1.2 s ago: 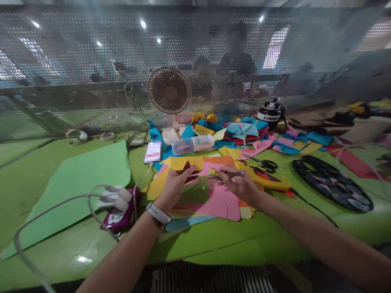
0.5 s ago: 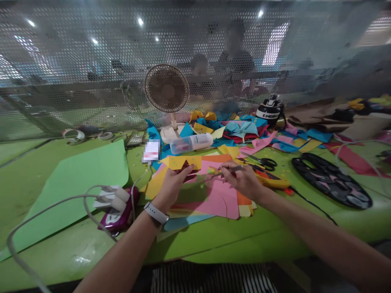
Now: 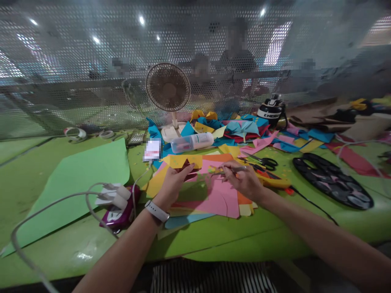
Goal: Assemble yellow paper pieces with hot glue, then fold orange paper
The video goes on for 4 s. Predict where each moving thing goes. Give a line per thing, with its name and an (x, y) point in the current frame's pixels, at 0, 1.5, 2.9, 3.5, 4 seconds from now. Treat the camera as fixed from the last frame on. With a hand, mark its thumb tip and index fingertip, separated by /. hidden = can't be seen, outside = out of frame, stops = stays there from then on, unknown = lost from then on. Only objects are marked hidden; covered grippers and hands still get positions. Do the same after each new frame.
metal tweezers: (228, 171) (229, 175) (227, 179) (226, 181) (227, 178)
right hand: (224, 169)/(220, 169) (223, 174)/(219, 173) (219, 180)/(216, 179) (219, 181)/(214, 179) (221, 177)/(217, 175)

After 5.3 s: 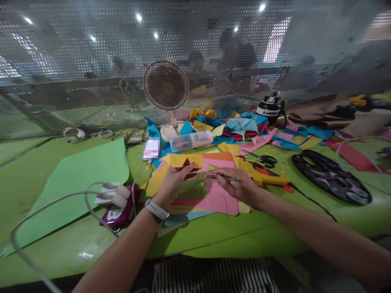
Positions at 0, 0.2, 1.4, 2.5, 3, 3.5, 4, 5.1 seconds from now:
small folded yellow paper: (185, 160) (185, 160) (185, 161) (187, 163) (187, 164) (187, 164) (187, 165) (189, 168)
metal tweezers: (224, 177) (223, 178) (223, 177) (222, 164) (221, 175) (220, 174) (219, 177) (232, 168)
left hand: (196, 165)/(196, 165) (196, 165)/(195, 164) (195, 165)/(196, 165) (199, 166)/(198, 169) (198, 166)/(199, 168) (199, 167)/(199, 170) (199, 168)/(199, 171) (204, 171)/(204, 172)
right hand: (218, 178)/(212, 175) (216, 179)/(211, 176) (218, 178)/(212, 175) (217, 161)/(218, 166) (215, 178)/(210, 176) (215, 175)/(210, 176) (214, 179)/(207, 180) (226, 166)/(220, 159)

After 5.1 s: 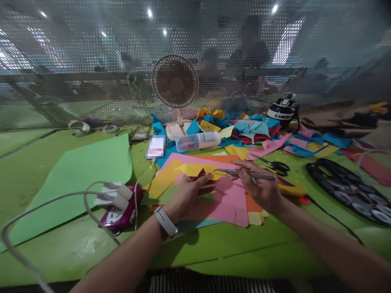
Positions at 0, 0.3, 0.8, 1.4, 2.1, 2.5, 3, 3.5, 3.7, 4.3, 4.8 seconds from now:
metal tweezers: (246, 174) (248, 174) (249, 173) (246, 177) (244, 166) (250, 166) (249, 168) (247, 171) (248, 171) (239, 170) (240, 170)
left hand: (213, 174)/(212, 176) (213, 175)/(212, 176) (214, 175)/(211, 176) (213, 174)/(213, 176) (212, 174)/(213, 176) (213, 174)/(212, 176) (214, 175)/(212, 177) (215, 176)/(210, 177) (215, 175)/(210, 177) (218, 179)/(218, 177) (220, 181)/(217, 178)
right hand: (239, 172)/(232, 164) (240, 172)/(234, 165) (241, 170)/(237, 167) (239, 175)/(234, 171) (243, 160)/(241, 162) (245, 162)/(241, 162) (245, 163)/(240, 163) (242, 168)/(238, 167) (243, 168)/(239, 168) (227, 175)/(223, 168) (228, 177)/(223, 168)

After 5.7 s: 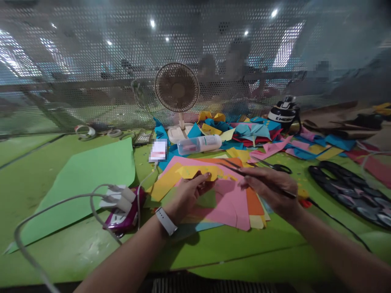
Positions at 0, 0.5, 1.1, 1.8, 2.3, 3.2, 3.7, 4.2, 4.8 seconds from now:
metal tweezers: (255, 177) (233, 193) (234, 186) (238, 176) (239, 175) (244, 169) (246, 169) stops
right hand: (249, 182)/(241, 172) (235, 201)/(226, 190) (231, 192)/(227, 187) (235, 174)/(232, 172) (235, 173)/(233, 172) (241, 167)/(240, 164) stops

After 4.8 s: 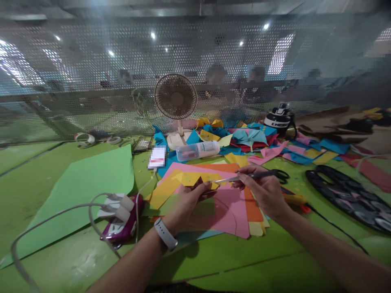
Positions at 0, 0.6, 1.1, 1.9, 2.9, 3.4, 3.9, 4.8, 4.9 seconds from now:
small folded yellow paper: (196, 178) (196, 178) (195, 179) (197, 179) (199, 178) (196, 178) (196, 179) (189, 168) (194, 170)
metal tweezers: (244, 177) (246, 176) (252, 171) (254, 165) (238, 178) (229, 169) stops
yellow hot glue gun: (294, 199) (294, 199) (294, 199) (294, 199) (294, 199) (284, 186) (273, 172) (255, 178) (244, 184)
larger yellow paper piece: hidden hidden hidden hidden hidden (262, 186) (255, 170) (219, 198) (214, 203)
left hand: (213, 182)/(210, 184) (211, 181)/(212, 183) (211, 182)/(210, 185) (213, 184)/(210, 186) (213, 184)/(211, 185) (212, 181)/(210, 183) (209, 181)/(207, 181) (194, 171)/(191, 170) (197, 174)/(195, 173)
right hand: (239, 175)/(239, 172) (237, 176)/(237, 174) (248, 167)/(247, 165) (246, 167)/(245, 165) (248, 178)/(231, 172) unknown

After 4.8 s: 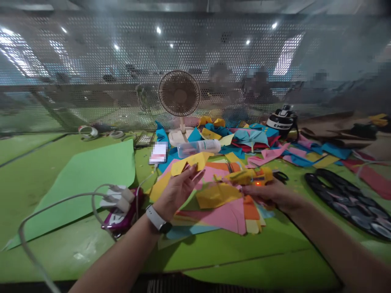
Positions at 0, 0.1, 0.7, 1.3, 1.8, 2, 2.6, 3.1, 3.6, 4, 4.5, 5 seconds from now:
small folded yellow paper: (189, 164) (194, 166) (198, 172) (198, 174) (196, 173) stops
yellow hot glue gun: (254, 177) (242, 184) (240, 179) (270, 166) (247, 181) stops
left hand: (195, 167)/(191, 166) (197, 171)/(195, 169) (205, 178)/(202, 175) (209, 180)/(207, 180) (211, 182)/(206, 184) (211, 182)/(206, 186) (213, 183)/(210, 168) (214, 183)/(210, 167) stops
right hand: (238, 188)/(240, 190) (233, 194)/(236, 196) (235, 184)/(232, 185) (258, 167)/(254, 171) (237, 189)/(239, 202) (235, 191)/(240, 204) (235, 191)/(240, 204) (235, 192)/(240, 205) (235, 194)/(241, 205) (235, 193)/(242, 206) (234, 192)/(242, 201) (234, 193)/(241, 200)

